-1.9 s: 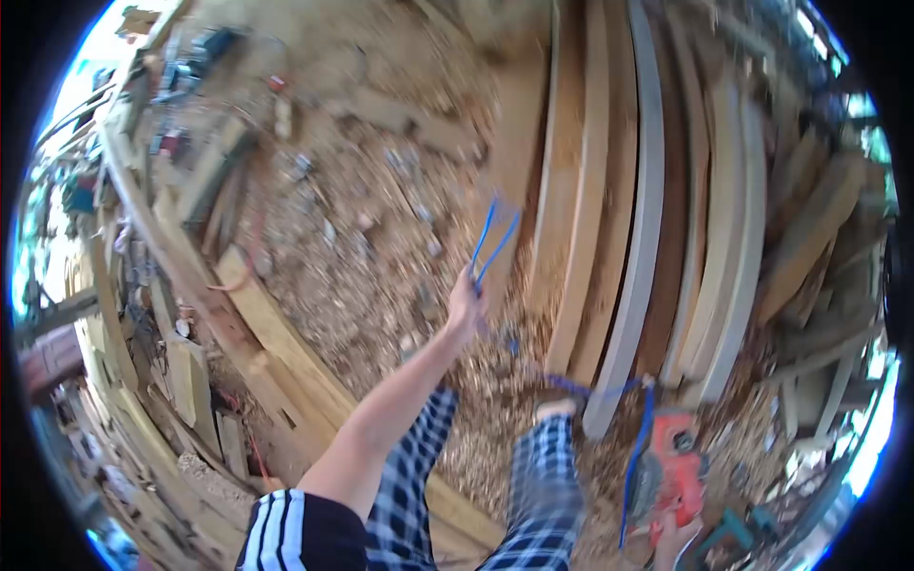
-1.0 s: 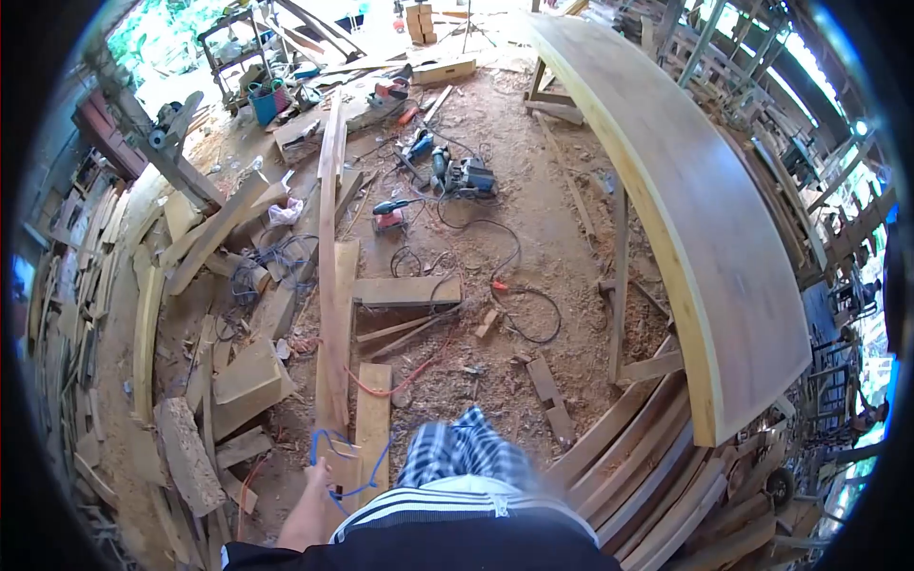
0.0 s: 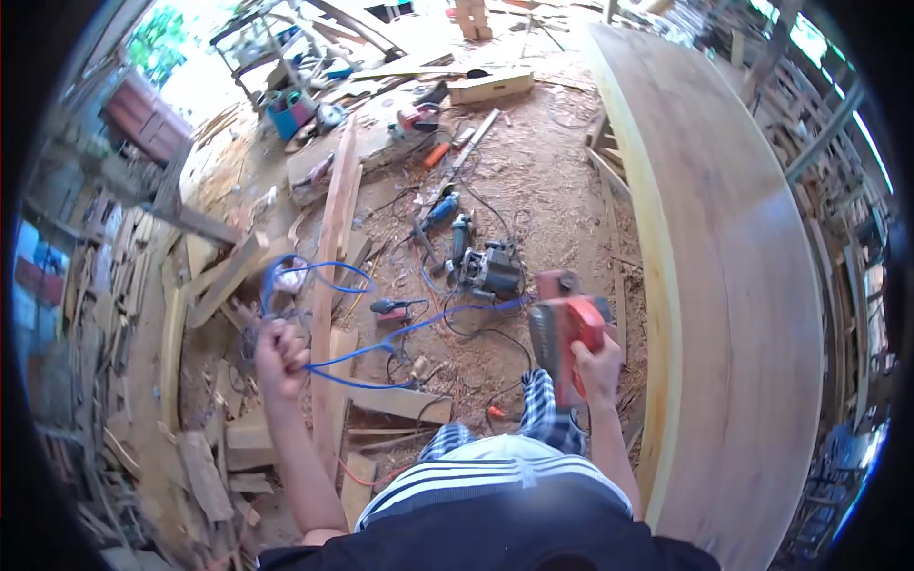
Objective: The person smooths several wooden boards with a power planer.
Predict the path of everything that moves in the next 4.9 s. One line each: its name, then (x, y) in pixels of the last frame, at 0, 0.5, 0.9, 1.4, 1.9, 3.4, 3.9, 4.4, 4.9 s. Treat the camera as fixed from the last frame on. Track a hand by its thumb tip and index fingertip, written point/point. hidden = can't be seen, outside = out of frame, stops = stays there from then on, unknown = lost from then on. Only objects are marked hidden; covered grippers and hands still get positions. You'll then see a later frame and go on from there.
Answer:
red power planer: (568, 335) (581, 161) (558, 87) (498, 69) (419, 137) (409, 176) stops
blue power cord: (307, 321) (333, 258) (354, 214) (378, 169) (421, 191) (387, 203) stops
left hand: (272, 319)/(274, 336) outside/(560, 5) (427, 3)/(436, 8) (371, 96)/(381, 92) (402, 146)/(407, 141) (452, 111)/(454, 116) (454, 104)/(456, 110) (534, 135)/(537, 137) (501, 124)/(502, 127)
right hand: (582, 342)/(583, 342) (577, 149)/(581, 156) (561, 80)/(563, 89) (493, 60)/(493, 63) (421, 131)/(419, 135) (486, 109)/(489, 112) (505, 89)/(507, 93) (506, 64)/(507, 68) (483, 54)/(482, 56)

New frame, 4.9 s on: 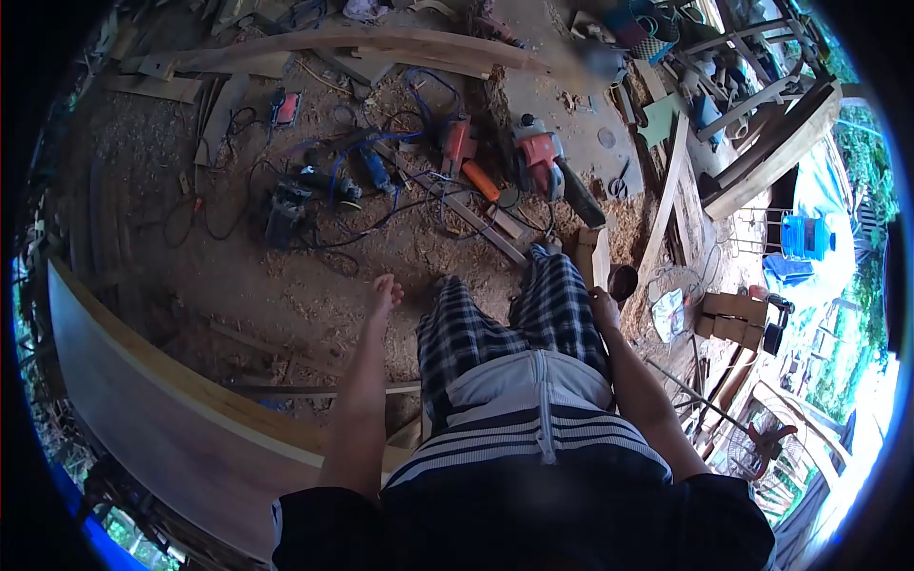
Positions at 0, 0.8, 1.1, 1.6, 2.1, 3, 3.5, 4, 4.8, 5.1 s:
left hand: (390, 277)/(394, 277) (590, 202)/(582, 202) (564, 237)/(557, 235) (430, 289)/(434, 293) (631, 155)/(628, 153) (585, 28)/(580, 34) (572, 16)/(567, 23) outside/(553, 1) outside outside
right hand: (587, 295)/(588, 293) (627, 230)/(623, 233) (628, 229)/(621, 232) (656, 277)/(653, 276) (651, 314)/(646, 311) (666, 66)/(664, 72) (620, 2)/(620, 8) outside (637, 9)/(635, 14) outside/(628, 4)

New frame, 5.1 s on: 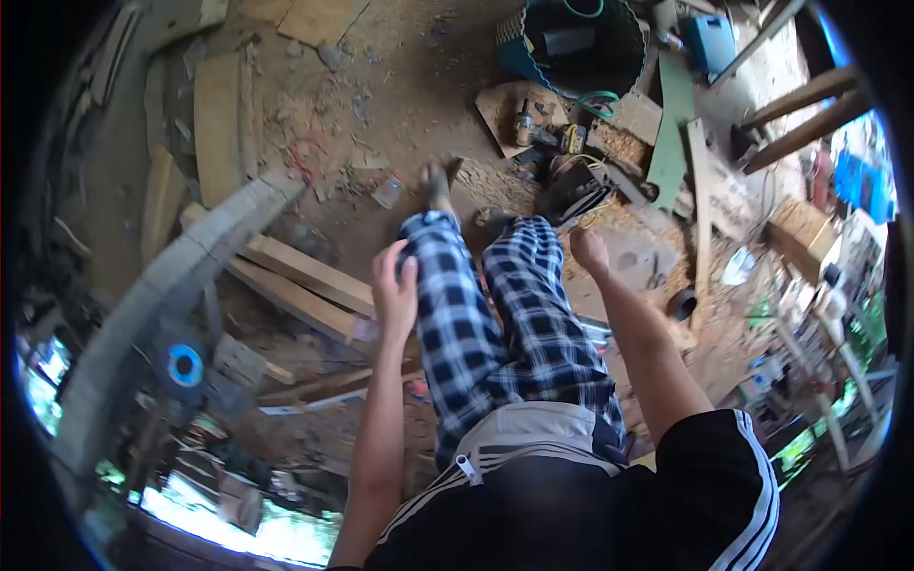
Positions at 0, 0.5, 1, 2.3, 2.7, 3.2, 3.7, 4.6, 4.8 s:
left hand: (411, 264)/(405, 249) (435, 187)/(441, 166) (437, 187)/(443, 171) (430, 176)/(435, 162) (434, 200)/(438, 185) (480, 185)/(482, 177) (488, 168)/(487, 163) (465, 212)/(462, 201) (465, 220)/(461, 210)
right hand: (570, 235)/(573, 238) (540, 138)/(544, 125) (526, 130)/(530, 127) (514, 115)/(541, 121) (512, 187)/(509, 182) (460, 273)/(462, 269) (401, 260)/(400, 257) (455, 293)/(451, 289) (456, 300)/(457, 290)

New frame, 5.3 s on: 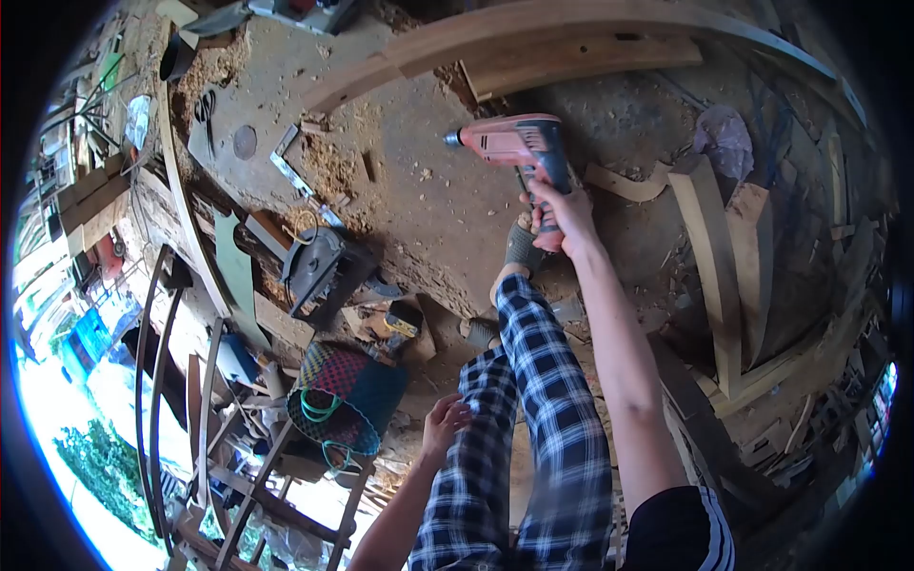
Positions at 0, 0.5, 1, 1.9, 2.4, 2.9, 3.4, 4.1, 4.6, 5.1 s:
red electric drill: (523, 147) (530, 137) (512, 163) (452, 195) stops
left hand: (457, 403)/(462, 396) (478, 366)/(483, 355) (500, 363)/(506, 354) (413, 435)/(420, 425) (359, 463)/(358, 443) (368, 517)/(368, 488) (386, 509)/(375, 493) (371, 519)/(368, 503) (383, 530)/(375, 513) (360, 549)/(354, 535)
right hand: (532, 182)/(534, 185) (528, 175)/(540, 174) (497, 207)/(520, 181) (437, 332)/(452, 325) (361, 463)/(372, 455) (424, 456)/(421, 432) (442, 565)/(442, 543) (529, 496)/(530, 480) (588, 456)/(587, 443) (590, 448)/(583, 439)

